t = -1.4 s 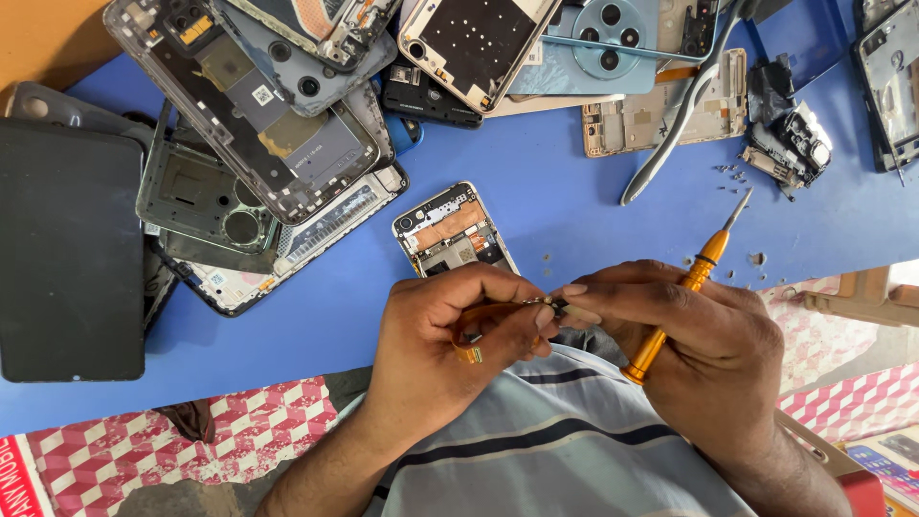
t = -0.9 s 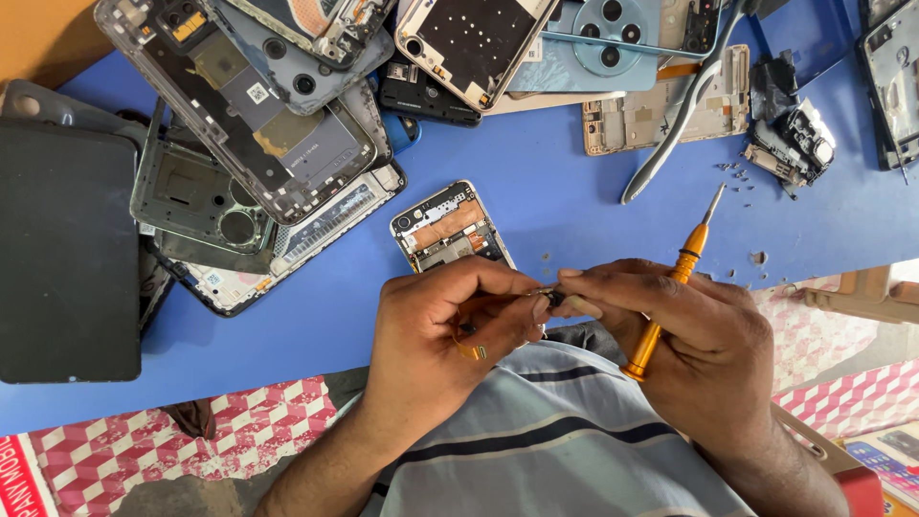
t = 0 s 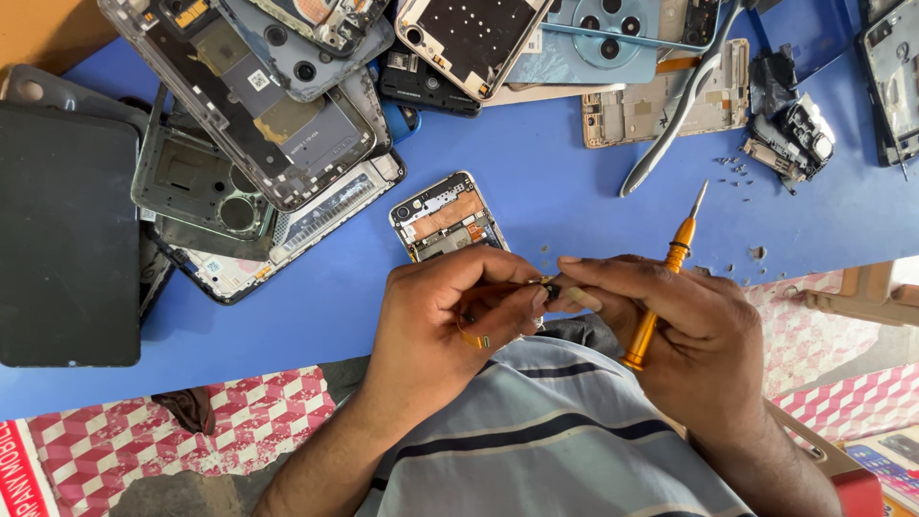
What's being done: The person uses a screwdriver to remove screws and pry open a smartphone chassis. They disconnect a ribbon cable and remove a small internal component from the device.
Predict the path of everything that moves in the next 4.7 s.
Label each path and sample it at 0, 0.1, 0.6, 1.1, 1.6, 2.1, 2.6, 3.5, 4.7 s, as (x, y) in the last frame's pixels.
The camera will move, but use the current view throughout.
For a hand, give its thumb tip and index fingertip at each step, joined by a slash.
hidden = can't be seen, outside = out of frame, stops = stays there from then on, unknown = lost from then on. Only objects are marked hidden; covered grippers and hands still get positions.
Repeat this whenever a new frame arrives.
orange precision screwdriver: (666, 279) (666, 273) (671, 277) (681, 273) (691, 274) (684, 247) (692, 233) (636, 238) (686, 275)
orange ribbon cable assembly: (491, 294) (492, 292) (496, 296) (501, 300) (509, 297) (511, 318) (527, 330) (506, 330) (552, 291)
small black phone component: (551, 290) (553, 289) (556, 293) (567, 298) (577, 309) (605, 244) hidden hidden (558, 228)
left hand: (538, 298)/(533, 286) (538, 295)/(535, 285) (541, 299)/(534, 289) (548, 301)/(544, 296) (540, 302)/(551, 296) (551, 328)/(567, 322) (530, 330)/(598, 341) (536, 319)/(532, 303) (522, 328)/(487, 340)
right hand: (581, 294)/(572, 263) (579, 292)/(575, 261) (578, 305)/(581, 272) (579, 304)/(592, 284) (607, 312)/(606, 292) (617, 250)/(617, 233) (610, 260)/(617, 242) (574, 252)/(567, 222) (606, 310)/(614, 294)

